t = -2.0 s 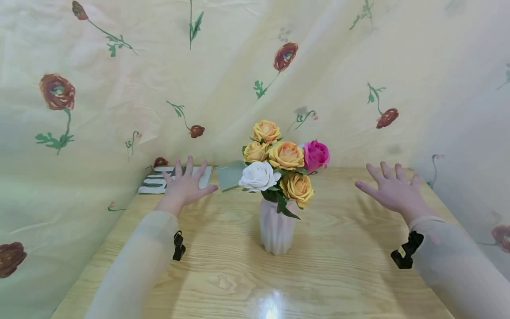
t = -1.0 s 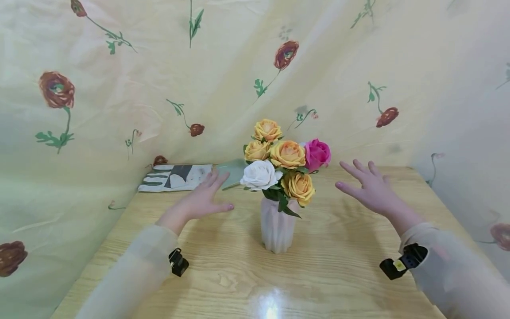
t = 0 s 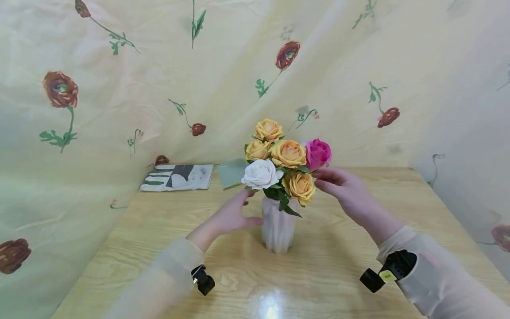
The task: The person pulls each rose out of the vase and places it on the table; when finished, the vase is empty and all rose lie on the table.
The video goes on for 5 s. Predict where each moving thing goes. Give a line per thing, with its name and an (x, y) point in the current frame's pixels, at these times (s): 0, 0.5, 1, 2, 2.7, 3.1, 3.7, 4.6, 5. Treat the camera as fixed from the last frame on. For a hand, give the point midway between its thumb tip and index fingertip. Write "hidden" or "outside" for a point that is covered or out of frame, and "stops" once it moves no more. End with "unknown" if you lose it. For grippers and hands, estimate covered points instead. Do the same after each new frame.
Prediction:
pink rose: (318, 154) (318, 154) (318, 155) (325, 145) (348, 124) (374, 117) (424, 119) (453, 133) (438, 140)
left hand: (269, 203) (281, 207) stops
right hand: (322, 178) (313, 180) (309, 177) (315, 170) (330, 156) (349, 147) (386, 140) (420, 144) (412, 153)

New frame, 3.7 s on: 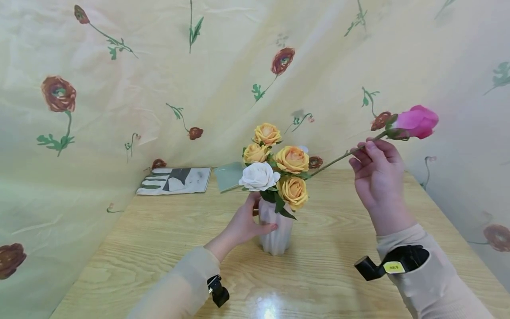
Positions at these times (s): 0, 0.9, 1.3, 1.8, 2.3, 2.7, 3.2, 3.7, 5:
pink rose: (413, 123) (441, 136) (427, 142) (406, 145) (383, 150) (360, 160) (329, 176) (315, 185) (308, 202)
right hand: (377, 143) (410, 147) (403, 156) (391, 165) (377, 173) (360, 184) (335, 199) (320, 209) (312, 221)

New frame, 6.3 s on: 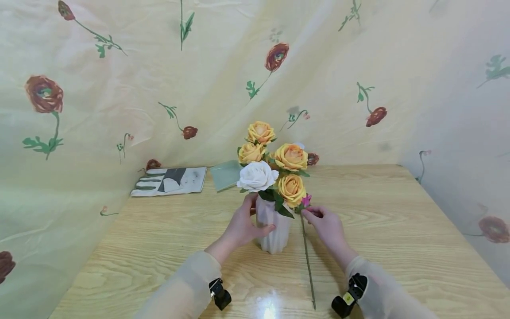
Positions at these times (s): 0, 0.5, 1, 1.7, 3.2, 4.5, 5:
yellow rose: (291, 158) (291, 158) (291, 158) (288, 158) (298, 148) (358, 109) (389, 105)
right hand: (313, 210) (312, 189) (304, 178) (298, 177) (300, 167) (348, 129) (371, 124)

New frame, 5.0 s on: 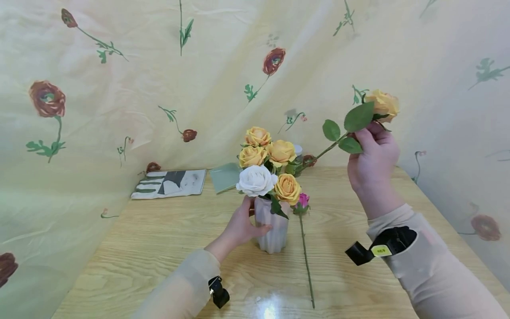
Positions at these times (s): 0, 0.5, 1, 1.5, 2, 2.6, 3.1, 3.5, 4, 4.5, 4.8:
yellow rose: (382, 106) (410, 120) (410, 132) (382, 146) (355, 158) (342, 168) (329, 176) (321, 184) (315, 192) (313, 197) (311, 199)
right hand: (365, 124) (393, 127) (394, 139) (376, 157) (358, 170) (348, 181) (338, 189) (331, 197) (325, 205) (323, 210) (323, 210)

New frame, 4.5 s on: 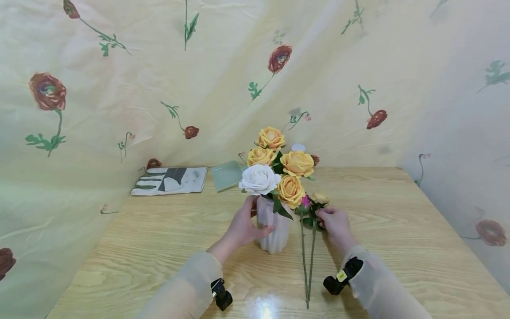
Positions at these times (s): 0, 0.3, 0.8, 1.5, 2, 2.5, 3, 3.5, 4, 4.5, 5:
yellow rose: (320, 199) (318, 201) (322, 219) stops
yellow rose: (297, 164) (297, 164) (297, 164) (297, 164) (297, 164) (297, 164) (294, 161) (288, 163) (293, 159) (303, 150) (303, 148)
right hand: (325, 211) (326, 211) (327, 204) (321, 191) (313, 186) (306, 183) (302, 180) (300, 176) (304, 174) (307, 161) (305, 159)

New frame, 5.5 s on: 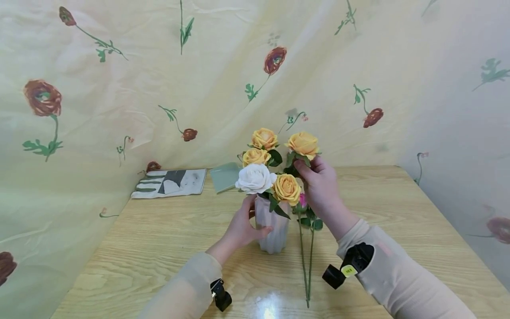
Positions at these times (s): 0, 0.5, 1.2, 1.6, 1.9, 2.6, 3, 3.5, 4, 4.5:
yellow rose: (302, 145) (336, 127) (389, 118) (409, 120) (423, 122) (412, 134) (381, 149) (354, 173) (343, 186) (337, 193)
right hand: (305, 157) (333, 144) (376, 132) (397, 133) (409, 133) (403, 147) (378, 160) (356, 185) (348, 196) (343, 203)

